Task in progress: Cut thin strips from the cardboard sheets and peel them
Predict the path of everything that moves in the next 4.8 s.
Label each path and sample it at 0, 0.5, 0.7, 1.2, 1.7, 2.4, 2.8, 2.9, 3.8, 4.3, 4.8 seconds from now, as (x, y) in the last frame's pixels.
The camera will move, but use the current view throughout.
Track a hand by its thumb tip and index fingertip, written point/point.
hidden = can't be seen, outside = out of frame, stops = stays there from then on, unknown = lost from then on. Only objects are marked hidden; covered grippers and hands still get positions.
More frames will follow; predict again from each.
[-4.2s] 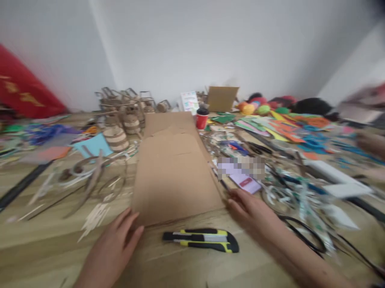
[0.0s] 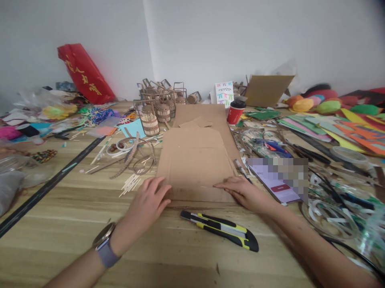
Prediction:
left hand: (166, 197)/(170, 189) (172, 198)/(183, 196) (169, 198)/(178, 194) (165, 199)/(177, 196) (155, 202)/(165, 198) (151, 200)/(161, 197) (151, 200)/(161, 197) (150, 199)/(161, 196) (149, 201)/(161, 198) (148, 203)/(160, 201) (149, 204)/(160, 204)
right hand: (228, 188)/(213, 188) (234, 198)/(224, 190) (241, 200)/(229, 193) (251, 199)/(237, 195) (248, 201)/(237, 197) (252, 199)/(238, 195) stops

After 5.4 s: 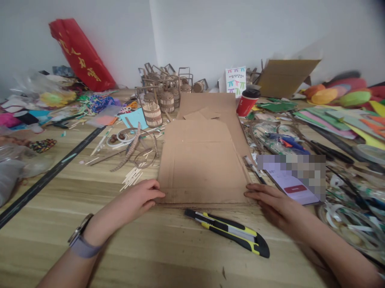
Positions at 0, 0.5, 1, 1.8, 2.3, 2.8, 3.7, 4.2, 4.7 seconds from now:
clear plastic ruler: (204, 195) (203, 195) (205, 194) (209, 193) (208, 194) (209, 193) (212, 196) (214, 197) (214, 199)
black and clear pen: (254, 170) (254, 170) (254, 170) (257, 172) (306, 170) (264, 201) (265, 208) (267, 210) (272, 209)
right hand: (261, 202)/(243, 195) (261, 202)/(243, 196) (262, 201)/(242, 194) (268, 184)/(265, 186) (287, 181)/(288, 187) (241, 202)/(240, 204) (235, 205)/(234, 210) (235, 206)/(234, 209) (240, 205)/(239, 209)

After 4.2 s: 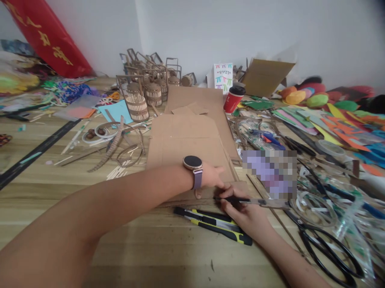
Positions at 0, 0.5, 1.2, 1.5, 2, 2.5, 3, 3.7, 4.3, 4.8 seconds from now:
black and clear pen: (250, 202) (255, 200) (286, 199) (279, 201) (283, 201) (282, 221) (278, 219) (243, 211) stops
left hand: (194, 195)/(222, 192) (193, 196)/(225, 193) (192, 196)/(230, 194) (197, 197)/(234, 194) (200, 194)/(235, 195) (198, 194)/(237, 193) (178, 188)/(204, 196) (177, 190)/(203, 195) (171, 201)/(205, 195) (170, 200)/(204, 195)
right hand: (223, 199)/(221, 203) (227, 198)/(226, 202) (258, 195)/(259, 199) (250, 195)/(250, 201) (253, 195)/(253, 201) (249, 194)/(242, 192) (245, 193)/(240, 189) (226, 191)/(219, 185) (230, 194)/(224, 191) (230, 194)/(224, 193)

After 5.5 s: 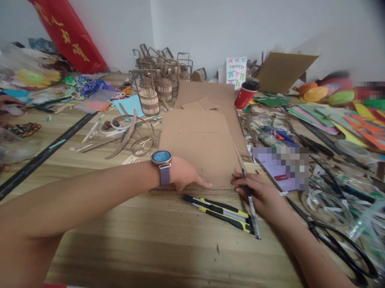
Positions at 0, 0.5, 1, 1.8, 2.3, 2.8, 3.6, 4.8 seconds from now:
black and clear pen: (251, 202) (295, 204) (230, 194) (279, 194) (241, 202) (242, 202) (254, 202) (227, 199)
left hand: (180, 186)/(212, 187) (178, 180)/(210, 187) (177, 184)/(204, 188) (178, 181)/(211, 187) (181, 181)/(200, 182) (160, 186)/(172, 186) (158, 184)/(173, 188) (155, 186)/(174, 185)
right hand: (237, 187)/(232, 187) (245, 182)/(234, 175) (203, 191)/(204, 195) (243, 189)/(246, 194) (221, 186)/(216, 183) (222, 186)/(217, 183) (220, 181)/(209, 171) (211, 187)/(205, 183)

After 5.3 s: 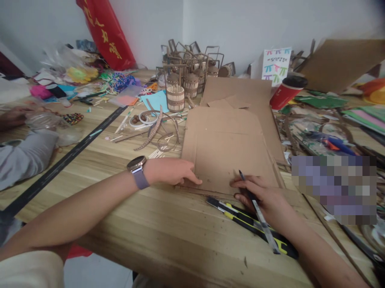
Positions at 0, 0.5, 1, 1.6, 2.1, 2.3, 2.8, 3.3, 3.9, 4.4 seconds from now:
black and clear pen: (258, 210) (267, 209) (210, 194) (209, 195) (205, 198) (213, 195) (251, 196) (242, 200) (202, 198) (230, 199)
left hand: (182, 178)/(199, 185) (181, 181)/(202, 185) (183, 182)/(186, 187) (182, 182)/(187, 187) (183, 182)/(186, 188) (181, 182)/(188, 188) (181, 181)/(203, 185) (180, 181)/(201, 186) (184, 181)/(192, 191) (181, 182)/(202, 185)
right hand: (237, 193)/(232, 188) (219, 190)/(210, 188) (187, 191)/(183, 189) (185, 190)/(182, 189) (184, 191)/(182, 190) (189, 190)/(187, 190) (217, 191)/(219, 197) (210, 194)/(205, 192) (184, 194)/(176, 191) (205, 194)/(200, 194)

